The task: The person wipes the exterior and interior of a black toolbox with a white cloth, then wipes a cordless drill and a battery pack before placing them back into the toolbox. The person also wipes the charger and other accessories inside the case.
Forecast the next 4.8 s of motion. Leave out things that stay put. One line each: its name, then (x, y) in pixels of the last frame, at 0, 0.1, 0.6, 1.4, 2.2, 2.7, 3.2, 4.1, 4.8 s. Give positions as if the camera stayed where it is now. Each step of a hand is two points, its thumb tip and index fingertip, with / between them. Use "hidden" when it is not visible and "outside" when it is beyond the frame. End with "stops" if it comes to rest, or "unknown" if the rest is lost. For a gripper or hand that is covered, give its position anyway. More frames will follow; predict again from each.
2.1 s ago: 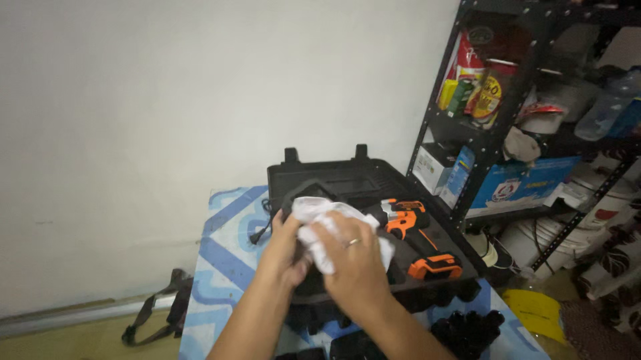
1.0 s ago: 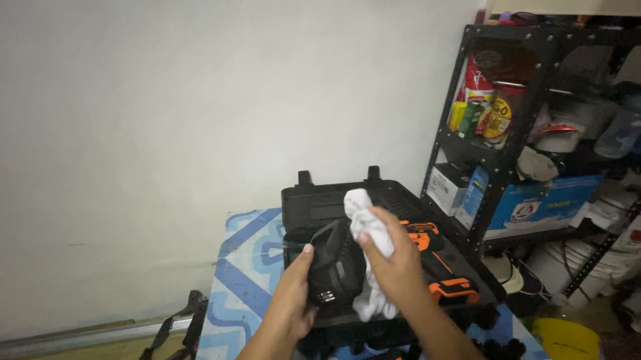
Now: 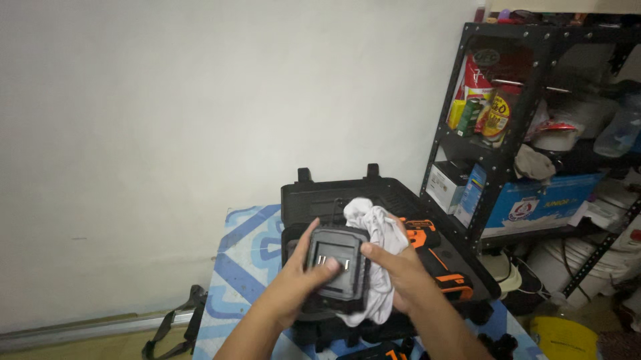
white cloth: (379, 250) (380, 249) (344, 255) (368, 258) (389, 249) (349, 283) (352, 279) (356, 287) (361, 282)
black battery charger: (337, 267) (339, 267) (324, 261) (330, 259) (341, 242) (315, 249) (320, 253) stops
left hand: (331, 264)/(320, 227) (326, 256)/(323, 231) (345, 279)/(316, 224) (342, 283)/(315, 231) (314, 237)/(302, 216) (298, 231)/(309, 220) (305, 235)/(317, 227) (291, 239)/(312, 233) (292, 237)/(304, 230)
right hand: (366, 246)/(371, 216) (369, 242)/(375, 212) (339, 258)/(343, 226) (358, 242)/(363, 219) (367, 247)/(386, 218) (349, 286)/(352, 251) (349, 282)/(356, 251) (356, 270)/(364, 251) (358, 286)/(370, 255)

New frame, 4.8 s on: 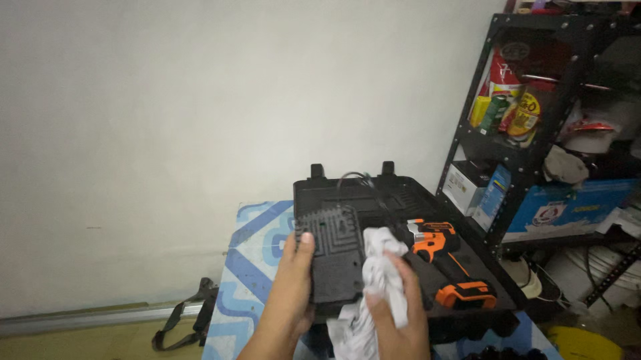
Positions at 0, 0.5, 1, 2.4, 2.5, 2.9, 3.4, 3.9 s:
white cloth: (379, 285) (387, 276) (359, 277) (370, 281) (367, 286) (364, 284) (367, 278) (389, 275)
black battery charger: (332, 255) (347, 270) (323, 263) (330, 270) (327, 270) (327, 271) (331, 272) (352, 241)
left hand: (307, 235)/(318, 227) (320, 251)/(347, 258) (297, 257)/(328, 252) (312, 258)/(346, 255) (311, 258)/(343, 254) (307, 256)/(338, 253) (312, 256)/(335, 255) (314, 228)/(341, 224)
right hand: (375, 289)/(388, 256) (385, 244)/(389, 220) (351, 306)/(362, 268) (357, 317)/(379, 276) (356, 318)/(370, 279) (369, 298)/(368, 258) (367, 279)/(372, 244) (398, 244)/(407, 216)

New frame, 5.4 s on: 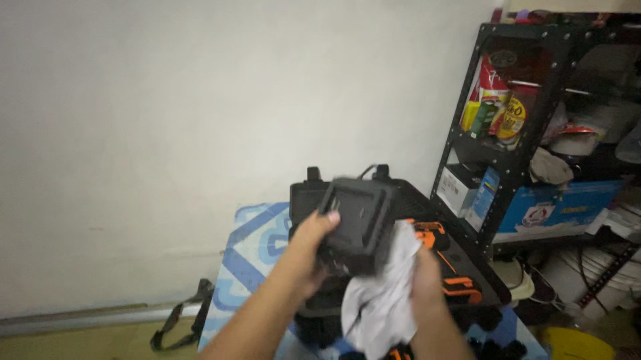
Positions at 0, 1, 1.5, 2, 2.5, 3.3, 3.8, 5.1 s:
white cloth: (386, 295) (391, 275) (401, 316) (442, 310) (438, 312) (439, 319) (441, 327) (424, 339)
black battery charger: (356, 224) (344, 237) (347, 241) (389, 254) (391, 272) (396, 278) (391, 280) (377, 275)
left hand: (334, 217)/(351, 208) (342, 213)/(344, 222) (362, 252)/(337, 212) (393, 251)/(367, 226) (396, 305)/(362, 266) (385, 305)/(379, 273) (368, 295)/(372, 259) (349, 281)/(361, 272)
right hand: (406, 238)/(381, 234) (384, 250)/(375, 209) (375, 254)/(364, 215) (430, 258)/(406, 231) (416, 271)/(394, 254) (417, 278)/(403, 258) (414, 288)/(410, 264) (377, 297)/(394, 256)

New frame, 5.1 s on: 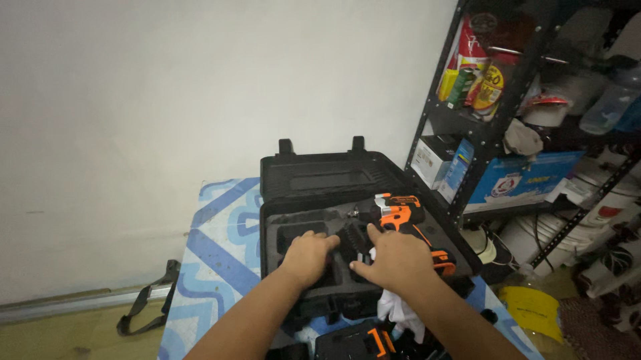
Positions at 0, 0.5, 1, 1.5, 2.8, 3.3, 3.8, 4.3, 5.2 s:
white cloth: (400, 308) (396, 310) (402, 306) (409, 292) (400, 294) (409, 277) (429, 229) (408, 251) (367, 230)
black battery charger: (354, 246) (351, 249) (359, 256) (365, 256) (366, 249) (367, 258) (378, 256) (376, 254) (354, 261)
left hand: (324, 253)/(336, 244) (330, 264)/(337, 258) (357, 276)/(354, 233) (348, 286)/(356, 223) (361, 280)/(354, 239) (358, 287)/(344, 231) (369, 244)/(376, 223) (377, 224)/(376, 219) (339, 257)/(335, 242)
right hand: (353, 269)/(371, 226) (354, 279)/(368, 234) (370, 278)/(365, 241) (384, 267)/(397, 258) (376, 261)/(374, 227) (392, 228)/(401, 213) (452, 197)/(458, 169) (412, 236)/(398, 209) (377, 255)/(356, 232)

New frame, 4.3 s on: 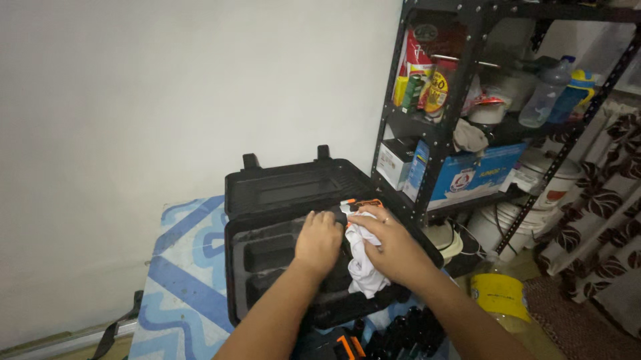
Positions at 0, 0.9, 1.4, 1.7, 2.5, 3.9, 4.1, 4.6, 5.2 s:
white cloth: (365, 258) (320, 244) (289, 272) (298, 262) (324, 240) (315, 244) (318, 246) (310, 240) (319, 250)
black battery charger: (340, 265) (312, 276) hidden hidden hidden hidden hidden hidden hidden
black and orange battery pack: outside outside outside outside (297, 249) (293, 255) stops
left hand: (337, 235)/(336, 230) (297, 274)/(292, 260) outside/(282, 358) outside/(255, 327) (298, 246)/(281, 232) (263, 245)/(284, 240) (267, 246)/(288, 244) (267, 246)/(291, 239) (260, 248)/(284, 241)
right hand: (367, 243)/(351, 219) (332, 267)/(309, 247) (295, 305)/(273, 297) (317, 284)/(292, 268) (312, 253)/(316, 217) (313, 276)/(301, 248) (307, 263)/(307, 229) (299, 261)/(299, 224) (297, 259)/(307, 227)

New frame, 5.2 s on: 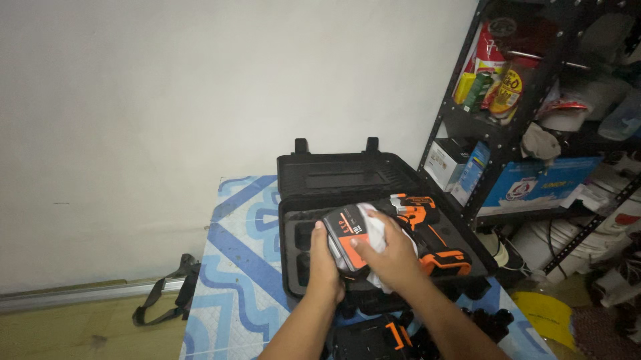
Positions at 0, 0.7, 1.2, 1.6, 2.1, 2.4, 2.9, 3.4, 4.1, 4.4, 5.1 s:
white cloth: (377, 235) (387, 262) (394, 235) (376, 242) (378, 227) (415, 222) (348, 225) (378, 247) (382, 260) (361, 240) (364, 246)
black and orange battery pack: (347, 239) (369, 220) (348, 233) (349, 244) (354, 248) (356, 240) (349, 240) (343, 239) (331, 232) stops
left hand: (316, 225)/(337, 222) (344, 223)/(343, 208) (313, 220)/(334, 214) (314, 226)/(334, 217) (328, 222)/(362, 222) (315, 222)/(358, 221) (298, 223)/(348, 218) (325, 220)/(345, 216) (297, 224)/(336, 216) stops
right hand: (354, 241)/(366, 211) (394, 221)/(388, 207) (391, 234)/(395, 203) (354, 204)/(347, 194) (376, 241)/(370, 223) (444, 202)/(467, 180) (335, 270)/(330, 253) (363, 199)/(360, 187) (390, 239)/(384, 216) (366, 267)/(339, 250) (359, 271)/(337, 246)

